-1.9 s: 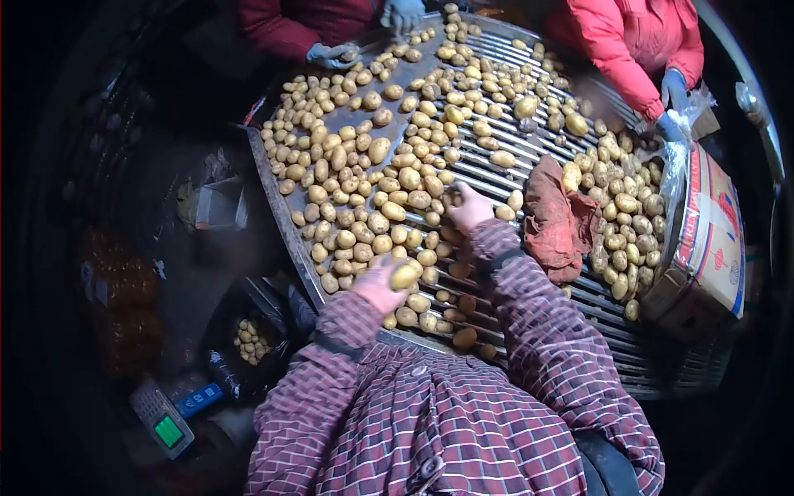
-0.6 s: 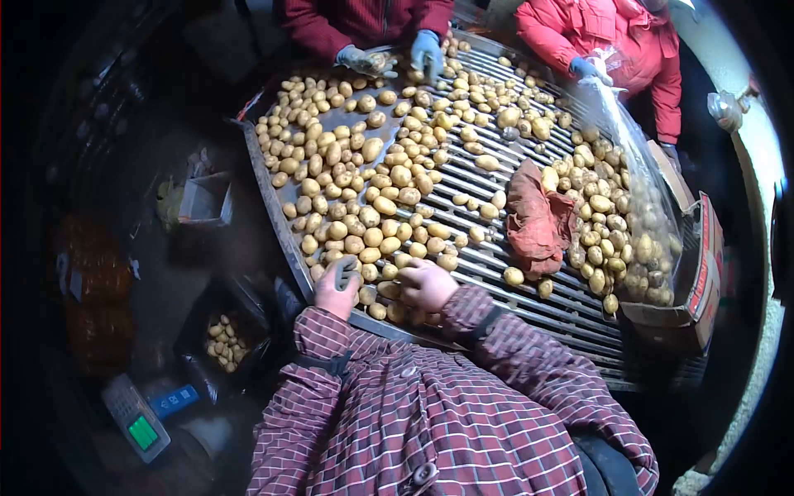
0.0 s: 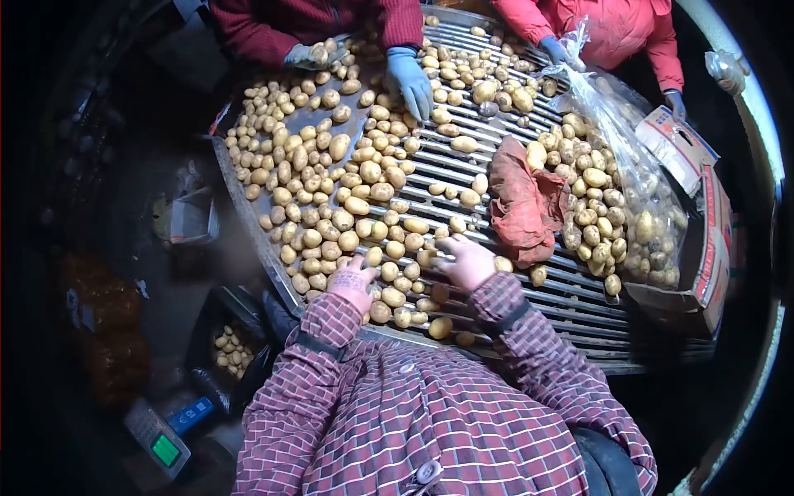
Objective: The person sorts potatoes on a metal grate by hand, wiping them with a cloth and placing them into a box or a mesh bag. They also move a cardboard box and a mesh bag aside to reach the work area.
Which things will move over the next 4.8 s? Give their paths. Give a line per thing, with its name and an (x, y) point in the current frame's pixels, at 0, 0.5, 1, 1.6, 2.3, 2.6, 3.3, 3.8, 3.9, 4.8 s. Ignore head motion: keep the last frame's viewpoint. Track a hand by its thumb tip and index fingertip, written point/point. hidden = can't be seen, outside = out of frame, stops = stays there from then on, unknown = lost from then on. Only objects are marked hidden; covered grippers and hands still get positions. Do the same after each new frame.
handful of potatoes: hidden hidden (389, 300) (351, 306) (349, 301) (219, 350) hidden hidden hidden hidden
handful of potatoes: hidden hidden hidden hidden hidden hidden hidden (303, 270) (317, 271) (340, 230)
left hand: (369, 291)/(376, 273) (386, 275)/(390, 257) (383, 314)/(384, 306) (349, 318)/(348, 291) (323, 292)/(343, 281) (201, 355)/(219, 335) (348, 267)/(331, 235) (298, 268)/(295, 257) (317, 252)/(313, 245) (349, 245)/(335, 216)
right hand: (435, 260)/(440, 244) (494, 276)/(491, 262) (435, 299)/(435, 278) (446, 337)/(433, 321) (354, 313)/(349, 288) (226, 359)/(212, 330) (408, 325)/(389, 300) (364, 266)/(361, 253) (377, 260)/(375, 247) (369, 173)/(374, 166)

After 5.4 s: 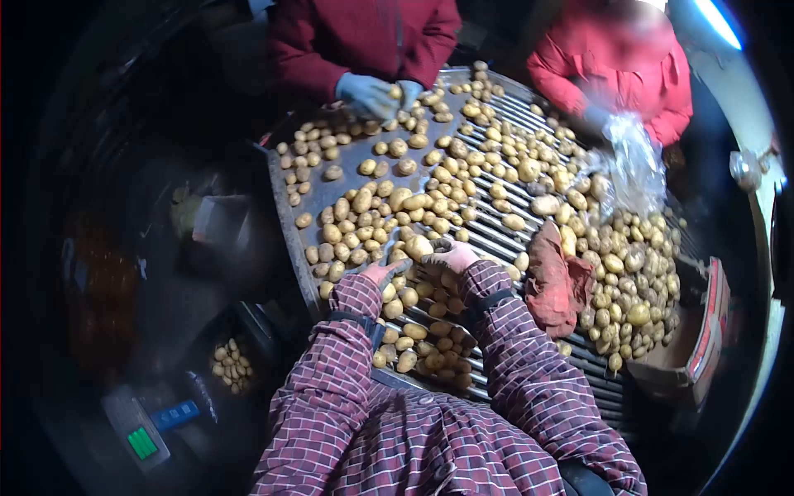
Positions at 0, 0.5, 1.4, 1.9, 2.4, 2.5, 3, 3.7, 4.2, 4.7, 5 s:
handful of potatoes: (411, 252) (339, 293) hidden hidden hidden hidden hidden hidden hidden hidden hidden
handful of potatoes: hidden hidden hidden (361, 301) (344, 305) (341, 305) (361, 340) (359, 321) (358, 319) (368, 195) (362, 203)
left hand: (404, 265)/(400, 260) (332, 294)/(341, 282) (364, 329)/(364, 307) (364, 303)/(368, 290) (367, 318)/(358, 309) (356, 310)/(350, 304) (366, 345)/(360, 323) (375, 326)/(372, 314) (369, 315)/(367, 303) (370, 206)/(365, 182) (371, 211)/(364, 192)
right hand: (424, 261)/(428, 248) (349, 293)/(346, 273) (508, 335)/(503, 329) (439, 376)/(436, 356) (476, 311)/(486, 287) (480, 324)/(485, 307) (428, 370)/(426, 363) (449, 275)/(451, 262) (401, 201)/(398, 196) (508, 237)/(507, 235) (511, 231)/(517, 217)

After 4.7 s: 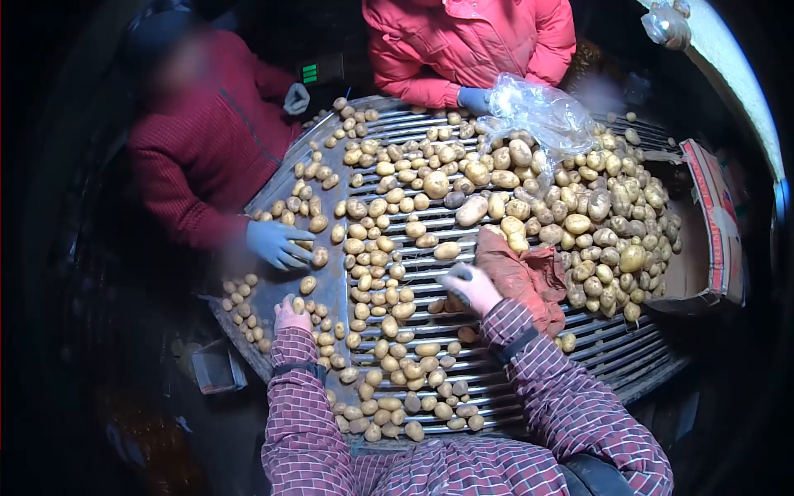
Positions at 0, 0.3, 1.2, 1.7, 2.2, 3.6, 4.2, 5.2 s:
handful of potatoes: (299, 305) (297, 317) (375, 359) (293, 402) (253, 479) hidden hidden hidden
left hand: (306, 314)/(290, 295) (309, 320)/(294, 305) (344, 354)/(355, 348) (265, 400)/(291, 379) (249, 475)/(246, 467) outside (398, 422)/(378, 385) (407, 406)/(412, 402)
right hand: (438, 283)/(439, 276) (445, 263)/(445, 244) (446, 203)/(453, 194) (451, 208)/(455, 197) (463, 291)/(464, 297) (410, 433)/(406, 419) (483, 435)/(489, 413) (531, 297)/(531, 266)

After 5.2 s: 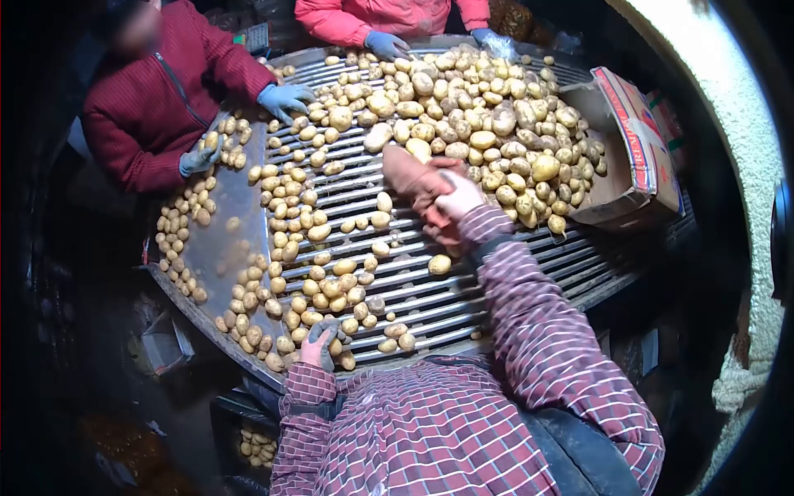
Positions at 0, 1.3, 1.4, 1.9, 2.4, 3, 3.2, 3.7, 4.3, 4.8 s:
red cloth: (424, 188) (554, 254) stops
handful of potatoes: hidden (421, 285) (405, 288) (235, 441) hidden hidden hidden hidden hidden hidden
left hand: (330, 326)/(336, 323) (418, 284)/(411, 272) (403, 276)/(404, 267) (225, 435)/(226, 423) (277, 368)/(245, 355) (300, 361)/(268, 341) (301, 358)/(268, 339) (334, 318)/(297, 280) (260, 279)/(230, 267) (257, 261)/(224, 251)
right hand: (438, 203)/(436, 175) (434, 267)/(431, 252) (419, 272)/(411, 263) (245, 444)/(224, 414) (427, 314)/(420, 275) (327, 280)/(317, 262) (376, 208)/(387, 180) (283, 272)/(276, 237) (284, 202)/(280, 180) (257, 194)/(254, 180)

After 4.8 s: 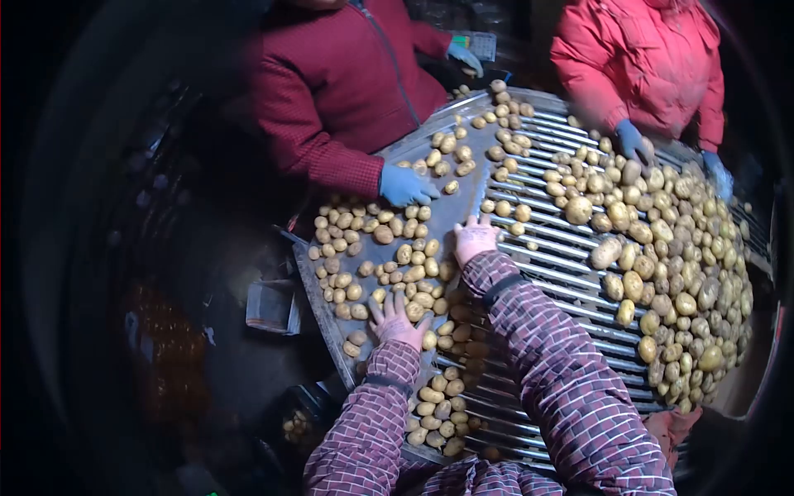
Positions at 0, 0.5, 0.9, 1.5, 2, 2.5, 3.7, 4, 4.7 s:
handful of potatoes: hidden (384, 264) (395, 247) (413, 344) (285, 441) hidden hidden hidden hidden
left hand: (428, 321)/(397, 291) (391, 262)/(377, 253) (395, 241)/(385, 225) (383, 336)/(408, 317) (273, 430)/(283, 422) (383, 401)/(362, 380) (411, 437)/(399, 406) (405, 405)/(394, 374) (408, 425)/(408, 405)
right hand: (460, 248)/(461, 229) (507, 270)/(499, 256) (505, 266)/(498, 259) (414, 346)/(417, 315) (520, 393)/(532, 363) (545, 404)/(562, 369) (424, 444)/(439, 417) (416, 378)/(430, 349) (450, 402)/(452, 388)

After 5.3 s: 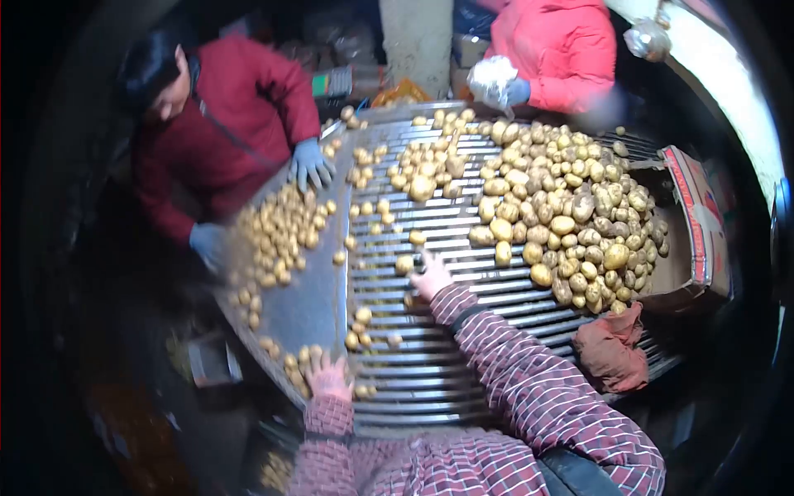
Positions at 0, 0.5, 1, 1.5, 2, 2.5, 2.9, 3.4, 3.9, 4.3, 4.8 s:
red cloth: (613, 348) (613, 348) (613, 348) (613, 348) (613, 348) (613, 348) (613, 348) (597, 347) (491, 367) (582, 282) (615, 158)
round yellow potato: (404, 264) (355, 334) hidden hidden hidden (320, 381) hidden hidden hidden hidden hidden
large yellow potato: (422, 187) (422, 187) (422, 175) (536, 301) (596, 468) hidden hidden hidden hidden hidden hidden
left hand: (356, 378)/(350, 358) (370, 331)/(357, 320) (390, 340)/(384, 321) (388, 335)/(376, 322) (387, 337)/(378, 319) (327, 380)/(312, 369) (258, 446)/(244, 444) (361, 377)/(351, 361) (497, 367)/(492, 336) (476, 344)/(470, 320) (454, 336)/(439, 311)
right hand: (410, 279)/(418, 253) (397, 277)/(397, 263) (417, 199)/(419, 180) (542, 289)/(535, 284) (603, 459)/(606, 456) (631, 401)/(631, 396) (632, 379)/(640, 374) (577, 371)/(591, 346) (507, 377)/(520, 336) (592, 290)/(592, 257) (611, 176)/(626, 169)

